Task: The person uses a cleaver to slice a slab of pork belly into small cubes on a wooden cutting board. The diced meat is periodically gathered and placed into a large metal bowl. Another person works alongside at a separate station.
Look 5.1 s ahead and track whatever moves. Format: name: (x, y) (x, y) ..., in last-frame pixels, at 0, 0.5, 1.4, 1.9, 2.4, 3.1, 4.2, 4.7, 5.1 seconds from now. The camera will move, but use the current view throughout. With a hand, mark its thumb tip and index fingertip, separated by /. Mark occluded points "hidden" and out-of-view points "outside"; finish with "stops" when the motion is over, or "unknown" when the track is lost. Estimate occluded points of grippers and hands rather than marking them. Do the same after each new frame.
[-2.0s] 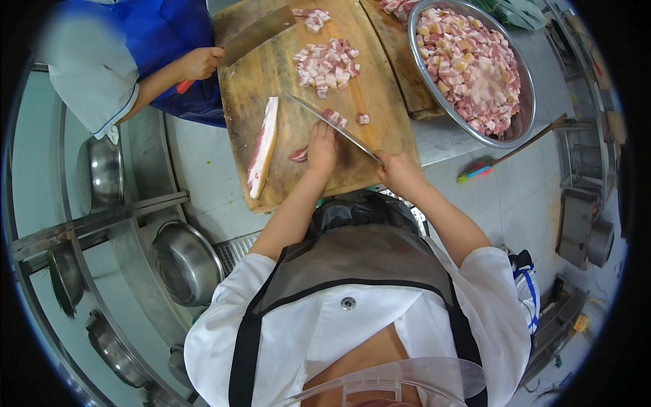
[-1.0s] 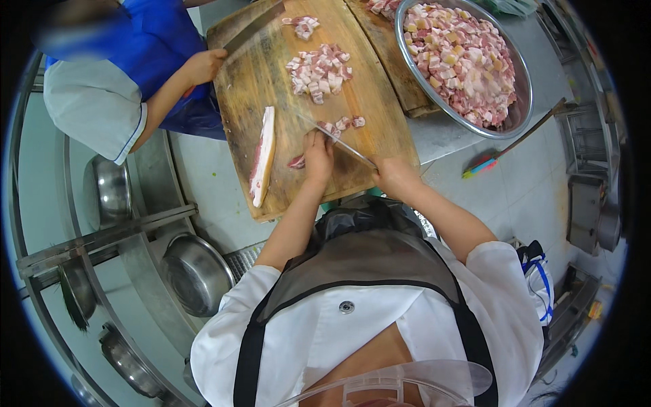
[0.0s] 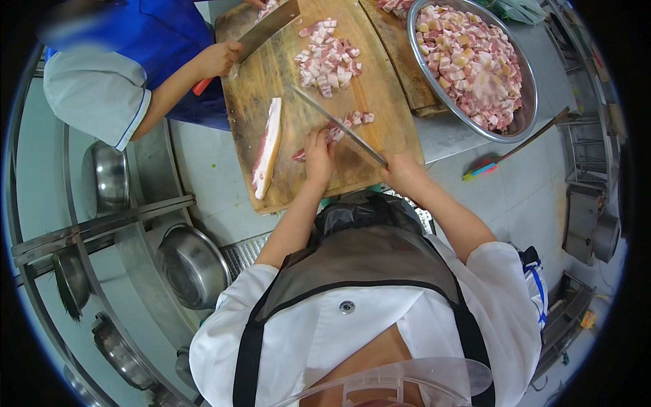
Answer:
red-handled cleaver: (350, 133) (366, 156) (363, 128) (358, 143) (351, 123) (371, 123) (380, 152) (378, 148) (362, 153)
short lean pork strip: (312, 149) (313, 150) (328, 139) (325, 139) (325, 140) (328, 145) (337, 136) stops
small batch of pork cubes: (355, 119) (355, 119) (355, 119) (355, 119) (355, 119) (349, 96) (361, 109) stops
left hand: (332, 143)/(328, 131) (331, 142)/(328, 132) (341, 142)/(331, 128) (342, 136)/(339, 129) (343, 143)/(345, 133) (345, 107)/(350, 102) (339, 142)/(333, 125) (340, 142)/(335, 129) (341, 140)/(340, 132)
right hand: (382, 169)/(385, 164) (399, 182)/(398, 180) (390, 164)/(390, 157) (389, 178)/(390, 170) (380, 150)/(382, 148) (403, 144)/(395, 129) (404, 186)/(401, 172) (403, 187)/(399, 173) (392, 186)/(387, 172)

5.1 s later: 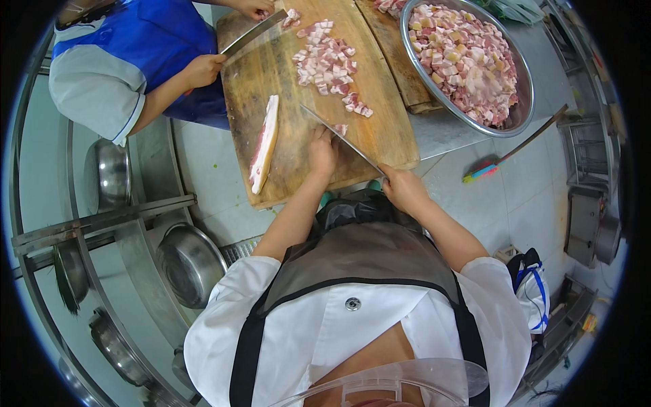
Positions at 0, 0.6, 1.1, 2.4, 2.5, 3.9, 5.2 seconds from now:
red-handled cleaver: (356, 150) (351, 130) (349, 142) (348, 137) (348, 137) (349, 146) (355, 118)
short lean pork strip: (333, 133) (334, 139) (333, 134) (331, 126) (331, 124) (323, 133) (329, 146)
left hand: (337, 137)/(336, 130) (335, 145)/(337, 130) (333, 143)/(331, 128) (331, 134)/(327, 125) (332, 132)/(329, 127) (326, 141)/(329, 136) (329, 146)/(330, 142)
right hand: (387, 182)/(382, 168) (375, 159)/(378, 157) (381, 174)/(381, 166) (374, 168)/(377, 160) (377, 172)/(380, 165) (384, 180)/(385, 175) (380, 148)/(382, 145)

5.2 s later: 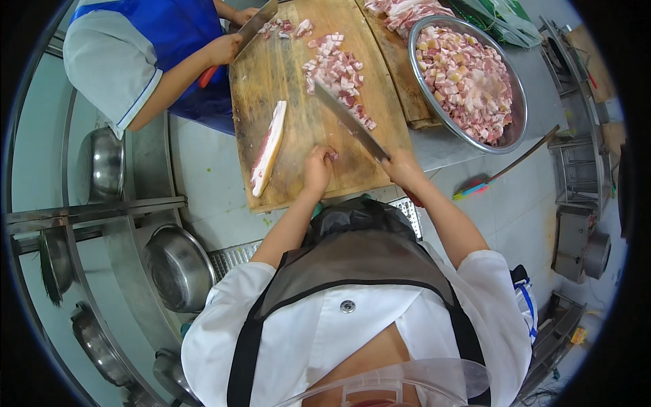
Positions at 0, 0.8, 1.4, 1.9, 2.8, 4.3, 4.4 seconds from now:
red-handled cleaver: (359, 130) (408, 130) (404, 130) (408, 130) (406, 129) (358, 156) (354, 156)
long pork belly strip with skin: (269, 149) (269, 149) (269, 149) (271, 153) (299, 159) (289, 163) (290, 162)
small batch of pork cubes: (356, 110) (344, 73) (332, 70) hidden hidden hidden hidden
left hand: (331, 156)/(332, 152) (359, 102)/(364, 91) (350, 81)/(338, 58) (291, 134)/(277, 124) (314, 160)/(301, 144) (321, 142)/(320, 131) (321, 141)/(321, 131)
right hand: (382, 160)/(383, 157) (423, 170)/(422, 172) (420, 167)/(418, 167) (422, 165)/(422, 168) (420, 166)/(419, 168) (385, 190)/(381, 178) (378, 189)/(374, 174)

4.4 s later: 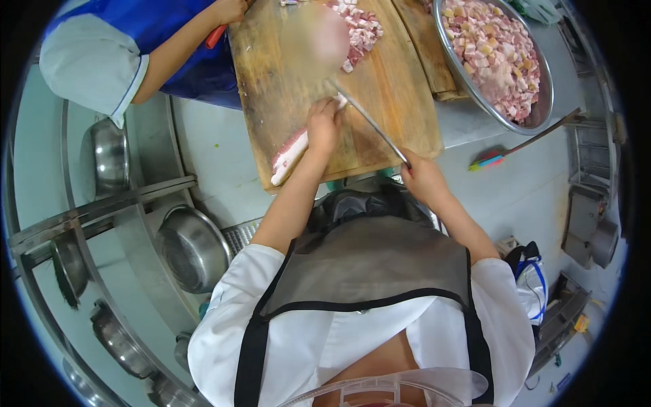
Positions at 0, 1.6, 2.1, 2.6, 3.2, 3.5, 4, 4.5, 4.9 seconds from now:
red-handled cleaver: (377, 130) (371, 136) (332, 100) (361, 94) (368, 98) (357, 112) (372, 133) (355, 96) (339, 115)
left hand: (339, 113)/(338, 102) (335, 119)/(335, 105) (334, 114)/(333, 102) (332, 116)/(323, 99) (341, 122)/(339, 107) (340, 116)/(329, 106) (338, 121)/(335, 115) (342, 119)/(333, 107) (335, 126)/(329, 119)
right hand: (404, 167)/(399, 150) (409, 169)/(406, 158) (372, 126)/(371, 124) (393, 133)/(391, 124) (389, 127)/(387, 124) (388, 146)/(387, 138) (408, 168)/(406, 162) (382, 125)/(382, 121) (377, 149)/(378, 143)

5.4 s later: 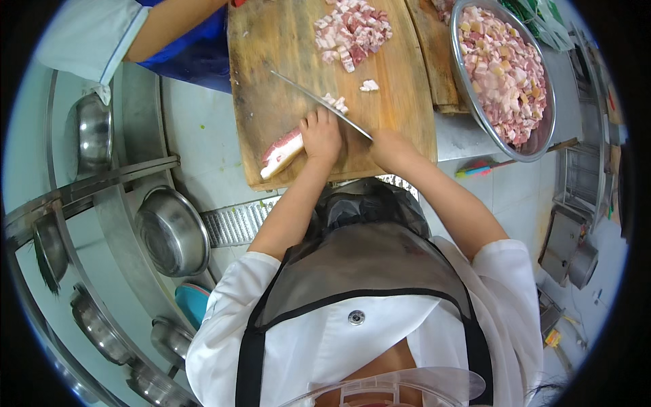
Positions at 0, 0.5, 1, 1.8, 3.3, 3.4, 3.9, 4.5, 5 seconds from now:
red-handled cleaver: (336, 112) (337, 115) (369, 137) (361, 99) (332, 119) (340, 123) (333, 109) (344, 130) (331, 112)
left hand: (332, 124)/(329, 117) (329, 126)/(319, 117) (329, 125)/(323, 116) (334, 119)/(314, 100) (326, 128)/(313, 114) (328, 128)/(315, 117) (330, 127)/(316, 111) (325, 130)/(312, 118) (320, 131)/(313, 116)
right hand: (376, 149)/(378, 148) (372, 153)/(374, 147) (405, 171)/(406, 167) (388, 137)/(384, 132) (371, 155)/(372, 149) (383, 160)/(383, 156) (369, 136)/(371, 130) (384, 164)/(384, 158) (366, 138)/(368, 135)

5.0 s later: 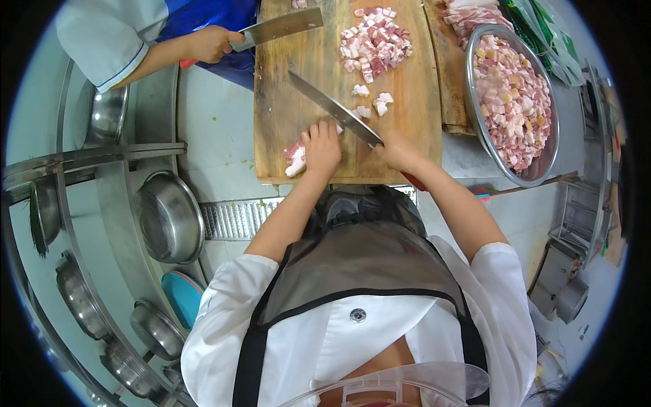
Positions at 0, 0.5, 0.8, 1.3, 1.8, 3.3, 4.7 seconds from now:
red-handled cleaver: (348, 119) (362, 120) (354, 121) (349, 112) (343, 121) (354, 133) (343, 120)
long pork belly strip with skin: (308, 150) (320, 139) (319, 143) (320, 143) (318, 142) (319, 149) (328, 132)
right hand: (378, 148)/(380, 146) (389, 158)/(389, 153) (390, 163)/(390, 157) (380, 143)/(380, 142) (378, 160)/(377, 154) (387, 168)/(389, 167) (379, 159)/(379, 154)

